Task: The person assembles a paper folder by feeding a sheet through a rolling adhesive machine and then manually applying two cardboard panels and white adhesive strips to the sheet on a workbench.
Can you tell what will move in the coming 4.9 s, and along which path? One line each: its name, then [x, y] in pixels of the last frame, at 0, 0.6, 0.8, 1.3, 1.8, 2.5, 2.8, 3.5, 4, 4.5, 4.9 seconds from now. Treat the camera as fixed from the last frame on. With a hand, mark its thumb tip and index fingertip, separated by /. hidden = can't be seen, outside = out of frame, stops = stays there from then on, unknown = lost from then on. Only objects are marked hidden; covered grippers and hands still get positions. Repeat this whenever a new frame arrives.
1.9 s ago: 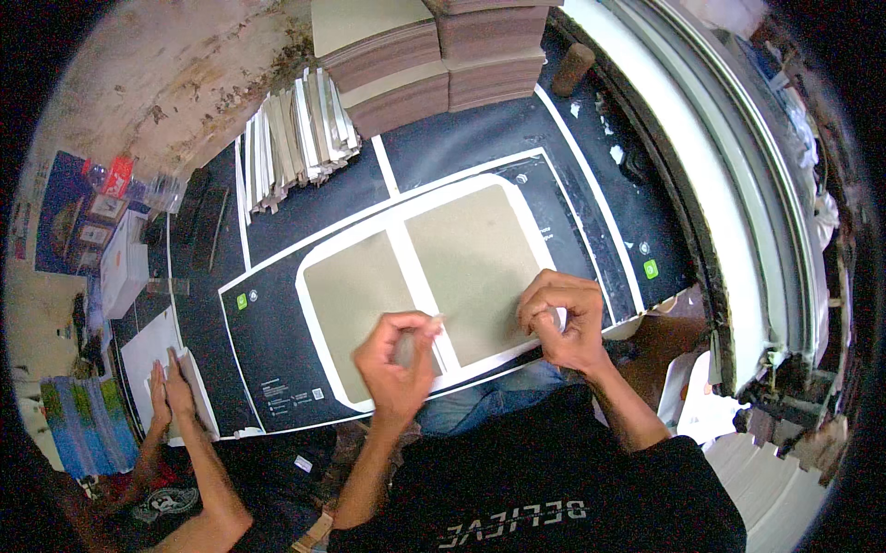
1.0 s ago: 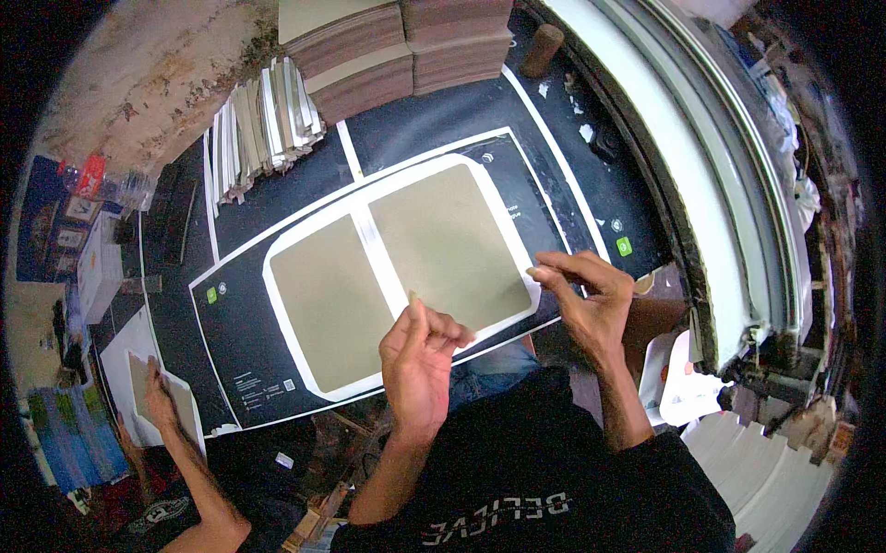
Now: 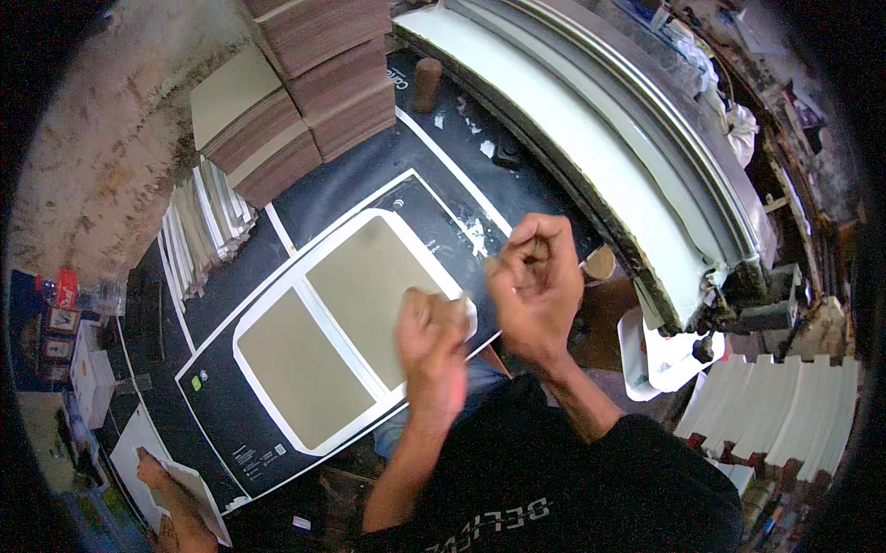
left hand: [453, 324]/[452, 294] [358, 242]/[346, 214] [380, 233]/[368, 204] [376, 235]/[364, 205] [362, 226]/[353, 203] [381, 256]/[371, 210] [380, 258]/[369, 217] [380, 257]/[371, 227] [375, 230]/[360, 183] [375, 231]/[367, 193] [379, 259]/[383, 218]
right hand: [490, 260]/[507, 220] [400, 326]/[402, 315] [407, 230]/[404, 211] [388, 215]/[382, 208] [390, 223]/[385, 213] [407, 223]/[380, 173] [403, 225]/[354, 184] [398, 222]/[361, 164] [401, 223]/[388, 146] [397, 219]/[383, 146] [398, 214]/[384, 147]

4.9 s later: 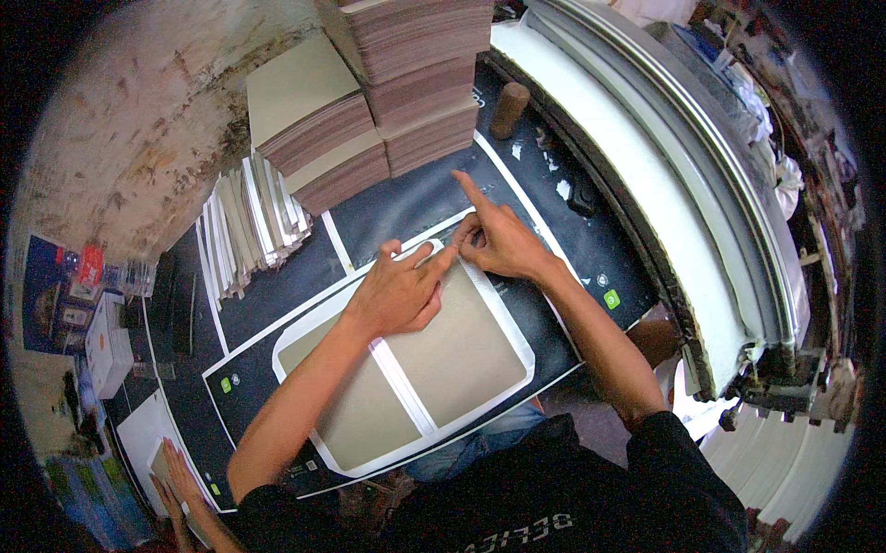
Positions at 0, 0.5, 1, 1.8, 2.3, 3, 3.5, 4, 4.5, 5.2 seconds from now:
white folder sheet with two cardboard panels: [386, 361] [387, 358] [385, 358] [385, 356] [388, 359] [390, 361] [393, 362] [389, 364] [437, 353] [442, 346]
left hand: [441, 288]/[452, 247] [449, 256]/[453, 203] [432, 252]/[452, 207] [435, 263]/[457, 224] [441, 296]/[437, 242] [440, 294]/[429, 234] [446, 285]/[435, 241] [303, 353]/[270, 344] [359, 358]/[312, 340] [322, 347]/[295, 331]
right hand: [466, 244]/[460, 170] [479, 246]/[487, 175] [467, 249]/[475, 177] [473, 247]/[476, 185] [475, 279]/[482, 202] [466, 280]/[459, 210] [468, 286]/[467, 218] [404, 375]/[381, 348] [419, 372]/[394, 333] [332, 332]/[318, 324]

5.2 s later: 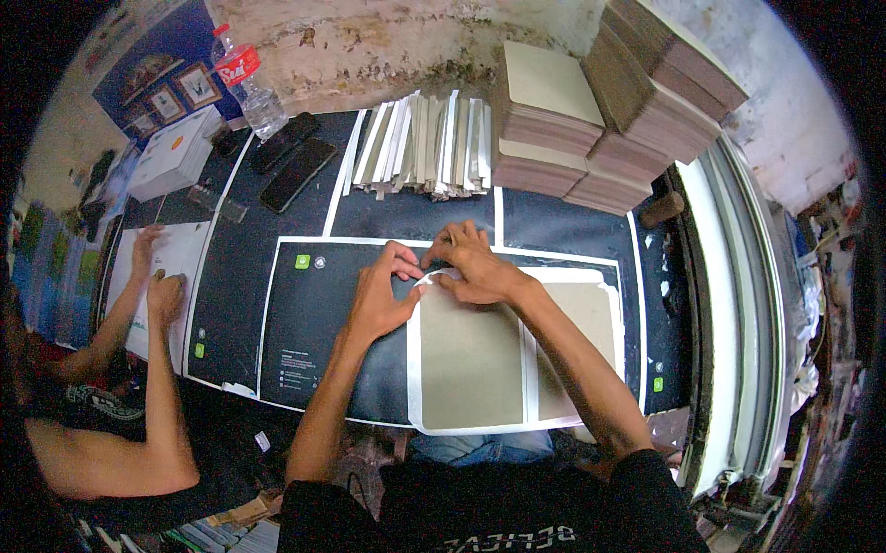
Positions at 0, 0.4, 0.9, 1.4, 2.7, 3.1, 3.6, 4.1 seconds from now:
left hand: [423, 289]/[412, 259] [416, 287]/[401, 254] [412, 291]/[397, 246] [413, 286]/[395, 245] [409, 292]/[388, 250] [407, 291]/[384, 252] [410, 290]/[379, 248] [409, 289]/[375, 248]
right hand: [441, 282]/[431, 268] [438, 282]/[430, 275] [440, 289]/[426, 272] [437, 285]/[428, 275] [434, 287]/[421, 272] [433, 289]/[424, 281] [443, 293]/[431, 284] [455, 320]/[438, 296]

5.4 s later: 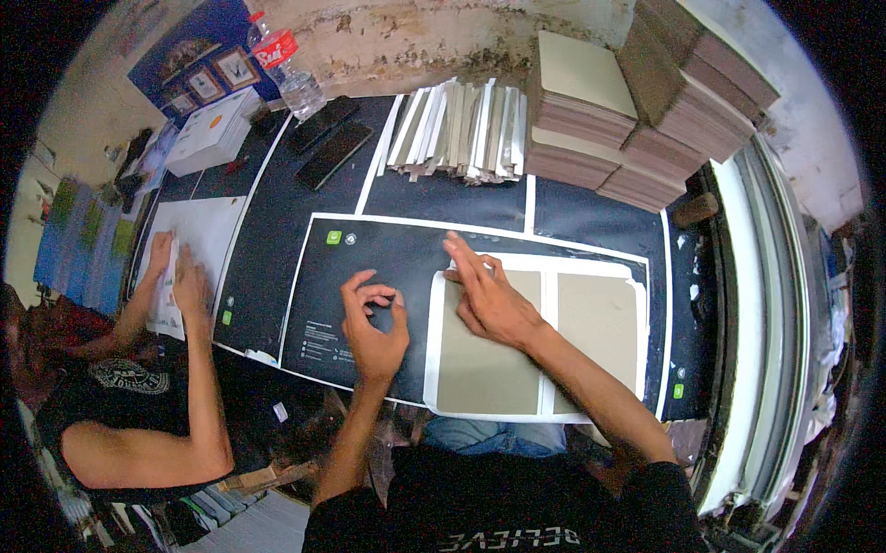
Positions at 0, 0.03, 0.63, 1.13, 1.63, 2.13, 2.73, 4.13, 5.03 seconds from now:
white folder sheet with two cardboard panels: [550, 341] [549, 341] [546, 341] [546, 341] [545, 342] [546, 338] [481, 344] [327, 309] [307, 306]
left hand: [401, 300]/[374, 273] [397, 299]/[369, 274] [397, 300]/[372, 279] [396, 300]/[371, 279] [371, 309]/[346, 299] [403, 401]/[440, 411] [405, 401]/[392, 390] [273, 346]/[240, 349] [591, 270]/[582, 268]
right hand: [463, 302]/[449, 242] [462, 302]/[450, 242] [463, 302]/[454, 239] [461, 303]/[446, 245] [456, 304]/[446, 244] [481, 337]/[468, 284] [445, 364]/[439, 297] [540, 264]/[543, 247] [592, 207]/[583, 209]

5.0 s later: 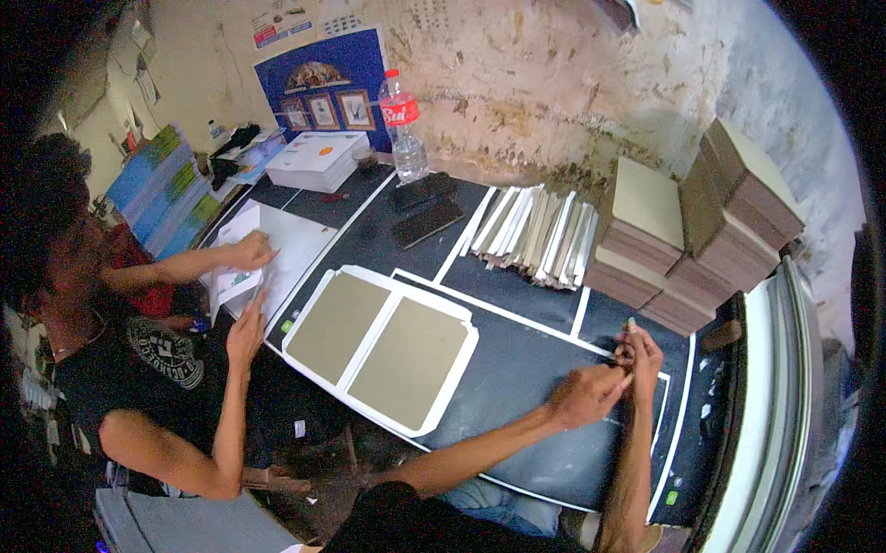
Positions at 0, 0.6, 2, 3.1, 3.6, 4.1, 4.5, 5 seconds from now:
black smartphone with portrait wallpaper: [424, 191] [424, 191] [424, 191] [424, 191] [424, 185] [416, 184] [410, 180] [537, 308]
left hand: [620, 379]/[613, 377] [640, 454]/[657, 408] [633, 437]/[650, 418] [399, 213]/[362, 181] [408, 211]/[391, 176] [405, 211]/[389, 175] [395, 205]/[387, 168] [526, 348]/[496, 306]
right hand: [633, 326]/[626, 327] [632, 307]/[619, 301] [613, 305]/[607, 309] [594, 311]/[592, 320] [598, 312]/[596, 322] [596, 310]/[595, 319] [592, 309]/[588, 319] [599, 319]/[574, 315]

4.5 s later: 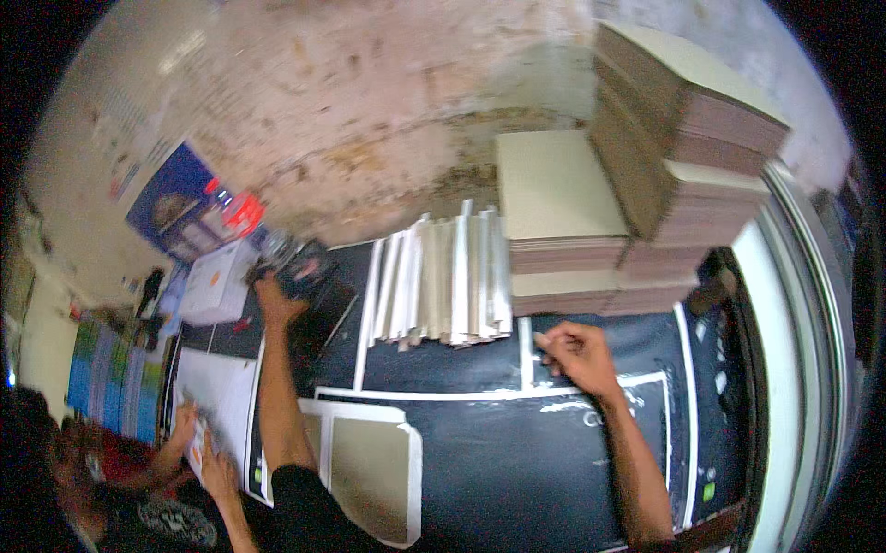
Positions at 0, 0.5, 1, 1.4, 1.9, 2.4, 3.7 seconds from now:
black smartphone with portrait wallpaper: [303, 272] [470, 371] [694, 427] [693, 430] [707, 432] [703, 431] [674, 433]
left hand: [305, 300]/[279, 268] [481, 418]/[431, 385] unknown
right hand: [541, 337]/[542, 347] [550, 355]/[523, 351] [701, 419]/[707, 399] [718, 423]/[713, 408] [728, 422]/[721, 408] [713, 426]/[716, 408] [694, 358]/[723, 343]

